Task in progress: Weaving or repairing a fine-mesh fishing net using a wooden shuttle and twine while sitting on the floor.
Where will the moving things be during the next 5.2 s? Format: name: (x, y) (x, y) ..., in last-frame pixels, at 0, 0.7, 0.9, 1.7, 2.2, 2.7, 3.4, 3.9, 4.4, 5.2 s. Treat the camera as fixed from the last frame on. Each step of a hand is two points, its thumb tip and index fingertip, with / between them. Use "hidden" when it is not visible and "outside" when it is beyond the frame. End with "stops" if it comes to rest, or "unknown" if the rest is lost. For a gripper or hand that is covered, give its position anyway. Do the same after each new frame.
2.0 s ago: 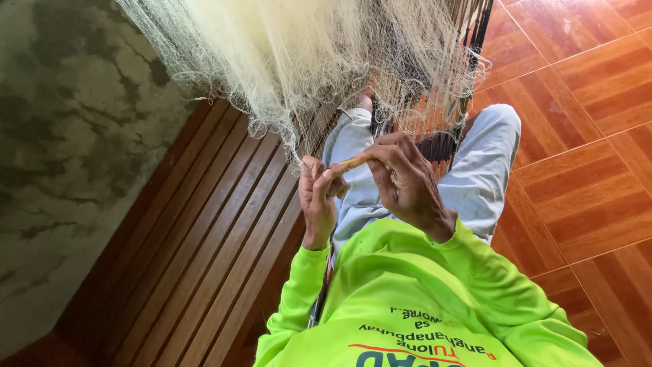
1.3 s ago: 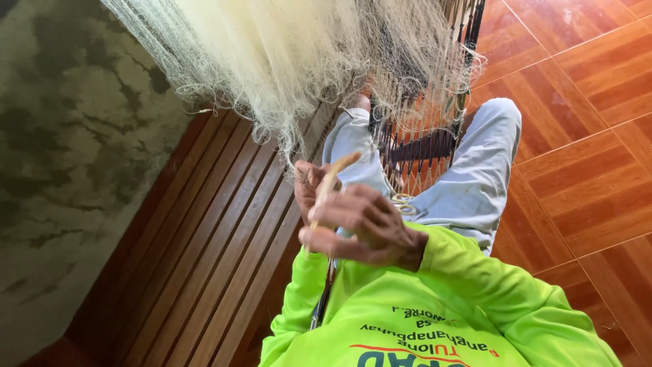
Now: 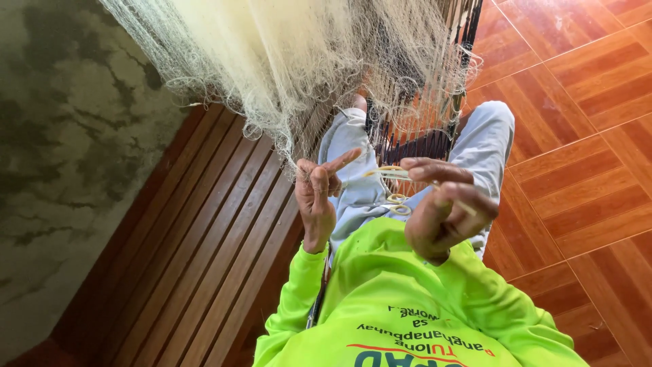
yellow netting shuttle: (407, 177) (382, 172) (380, 170) (372, 169) (373, 171) (430, 158) (387, 156) (384, 158) (364, 195) (362, 197)
left hand: (314, 172)/(329, 176) (316, 172)/(330, 179) (318, 171)/(333, 177) (322, 171)/(333, 178) (327, 172)/(322, 180) (341, 170)/(329, 187) (347, 167)/(332, 180) (346, 165)/(333, 182) (347, 165)/(335, 179) (318, 172)/(315, 177)
right hand: (443, 193)/(451, 189) (371, 172)/(365, 161) (372, 171)/(361, 161) (360, 166)/(350, 160) (366, 172)/(358, 160) (441, 137)/(425, 123) (377, 165)/(370, 165) (369, 163)/(362, 161) (356, 195)/(346, 191) (368, 198)/(358, 196)

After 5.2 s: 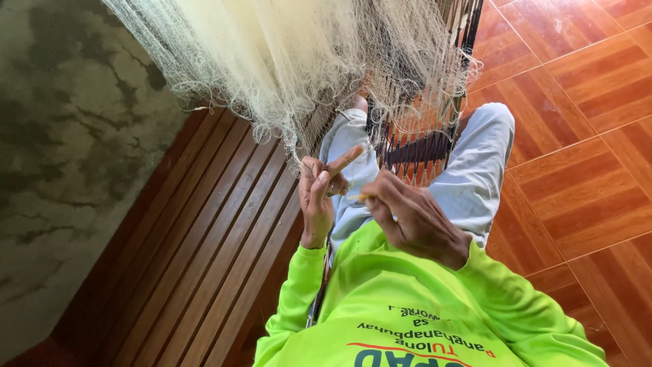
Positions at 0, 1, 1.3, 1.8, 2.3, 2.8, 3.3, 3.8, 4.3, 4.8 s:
yellow netting shuttle: (365, 199) (349, 178) (332, 190) (344, 198) (349, 202) (412, 167) (406, 188) (371, 179) (356, 167) (354, 167)
white fine-mesh fishing net: (288, 57) (291, 57) (290, 46) (300, 42) (285, 48) (294, 60) stops
left hand: (320, 173)/(317, 178) (322, 175)/(320, 177) (325, 183)/(325, 177) (347, 183)/(345, 176) (341, 189)/(338, 186) (352, 180)/(330, 185) (343, 172)/(319, 179) (327, 171)/(319, 181) (329, 167)/(329, 181) (328, 164)/(328, 178)
right hand: (370, 199)/(360, 197) (365, 179)/(350, 172) (349, 191)/(337, 185) (345, 205)/(336, 203) (350, 214)/(342, 205) (414, 156)/(412, 143) (404, 172)/(398, 152) (376, 184)/(370, 177) (367, 171)/(366, 166) (365, 168)/(366, 170)

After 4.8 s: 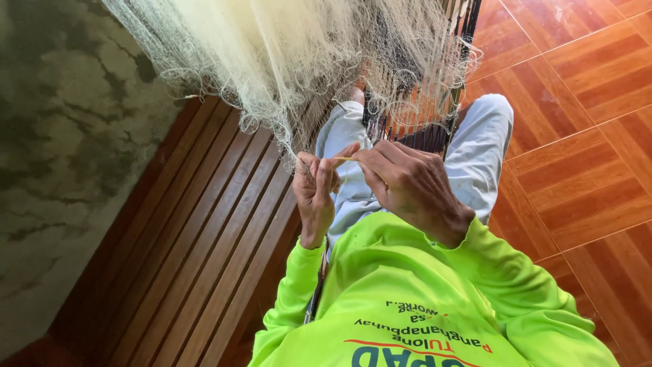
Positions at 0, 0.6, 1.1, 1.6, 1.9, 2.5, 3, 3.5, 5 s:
yellow netting shuttle: (350, 159) (333, 175) (392, 174) (462, 169) (403, 152) (375, 197) (358, 191) (352, 192) (359, 233)
left hand: (324, 157)/(324, 171) (326, 167)/(327, 176) (328, 163)/(320, 174) (343, 176)/(320, 177) (340, 173)/(323, 180) (337, 176)/(322, 180) (337, 169)/(324, 181) (339, 169)/(331, 183) (329, 162)/(311, 173)
right hand: (361, 160)/(363, 162) (337, 178)/(331, 167) (387, 182)/(390, 175) (489, 176)/(488, 155) (410, 161)/(395, 152) (364, 195)/(351, 181) (358, 198)/(343, 184) (356, 198)/(343, 187) (365, 239)/(347, 234)

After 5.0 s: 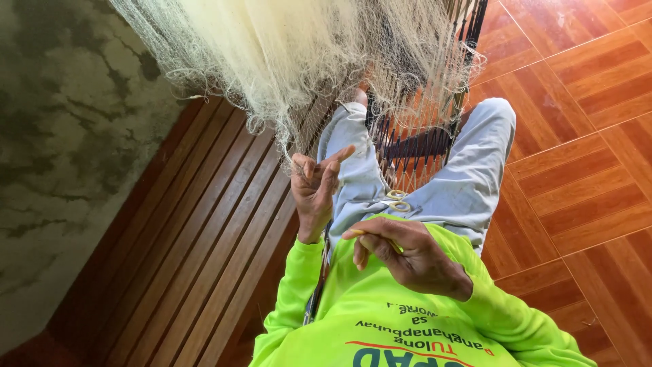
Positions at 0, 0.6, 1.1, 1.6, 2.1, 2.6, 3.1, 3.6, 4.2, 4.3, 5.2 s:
yellow netting shuttle: (362, 233) (367, 230) (355, 236) (365, 231) (367, 277) (360, 206) (346, 164) (338, 166) (333, 177) (333, 179) (355, 173)
left hand: (332, 162)/(313, 173) (332, 167)/(309, 174) (329, 164)/(314, 174) (323, 169)/(308, 176) (344, 176)/(304, 176) (318, 168)/(323, 172) (319, 168)/(312, 179) (321, 170)/(318, 175) (329, 176)/(318, 178) (329, 176)/(320, 178) (335, 177)/(325, 182)
right hand: (368, 239)/(349, 234) (373, 238)/(352, 231) (354, 240)/(337, 235) (367, 234)/(348, 229) (366, 278)/(351, 270) (368, 217)/(345, 198) (364, 166)/(342, 161) (352, 164)/(346, 164) (343, 179)/(335, 178) (345, 181)/(335, 182) (342, 178)/(338, 175)

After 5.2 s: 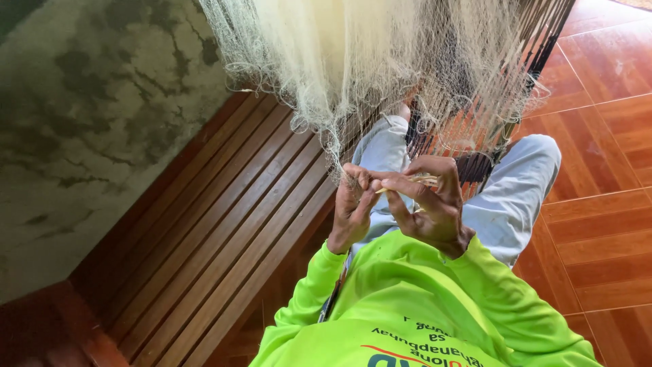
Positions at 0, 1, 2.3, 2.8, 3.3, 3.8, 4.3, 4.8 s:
yellow netting shuttle: (402, 183) (394, 196) (433, 213) (413, 203) (405, 213) (390, 229) (435, 219) (417, 178)
white fine-mesh fishing net: (357, 57) (367, 67) (364, 57) (368, 64) stops
left hand: (378, 184)/(367, 188) (381, 184)/(372, 189) (362, 178)/(358, 186) (366, 174)/(384, 184) (362, 175)/(391, 181) (376, 180)/(346, 180) (375, 176)/(348, 178) (379, 178)/(356, 181)
right hand: (388, 186)/(385, 183) (377, 223)/(368, 228) (433, 217)/(425, 199) (403, 206)/(385, 194) (396, 215)/(380, 203) (398, 254)/(388, 228) (437, 229)/(424, 205) (429, 192)/(416, 175)

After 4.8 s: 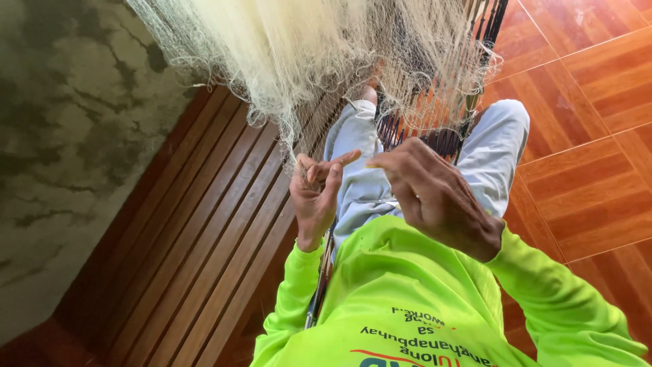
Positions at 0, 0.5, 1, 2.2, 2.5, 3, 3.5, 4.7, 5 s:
yellow netting shuttle: (375, 166) (381, 149) (385, 120) (394, 189) (369, 251) (352, 261) (348, 256) (355, 273) (348, 288)
white fine-mesh fishing net: (306, 51) (304, 51) (301, 54) (312, 64) (313, 61) (311, 51) (308, 47) (300, 43) (307, 52)
left hand: (341, 169)/(318, 176) (339, 167)/(320, 178) (338, 168)/(322, 180) (330, 173)/(323, 176) (334, 170)/(322, 177) (332, 171)/(333, 172) (335, 161)/(334, 172) (349, 171)/(323, 172) (363, 170)/(344, 172)
right hand: (390, 178)/(373, 163) (364, 149)/(356, 140) (364, 142)/(348, 140) (393, 191)/(376, 185) (378, 246)/(359, 247) (361, 260)/(344, 263) (354, 259)/(341, 256) (365, 270)/(358, 266) (362, 283)/(350, 278)

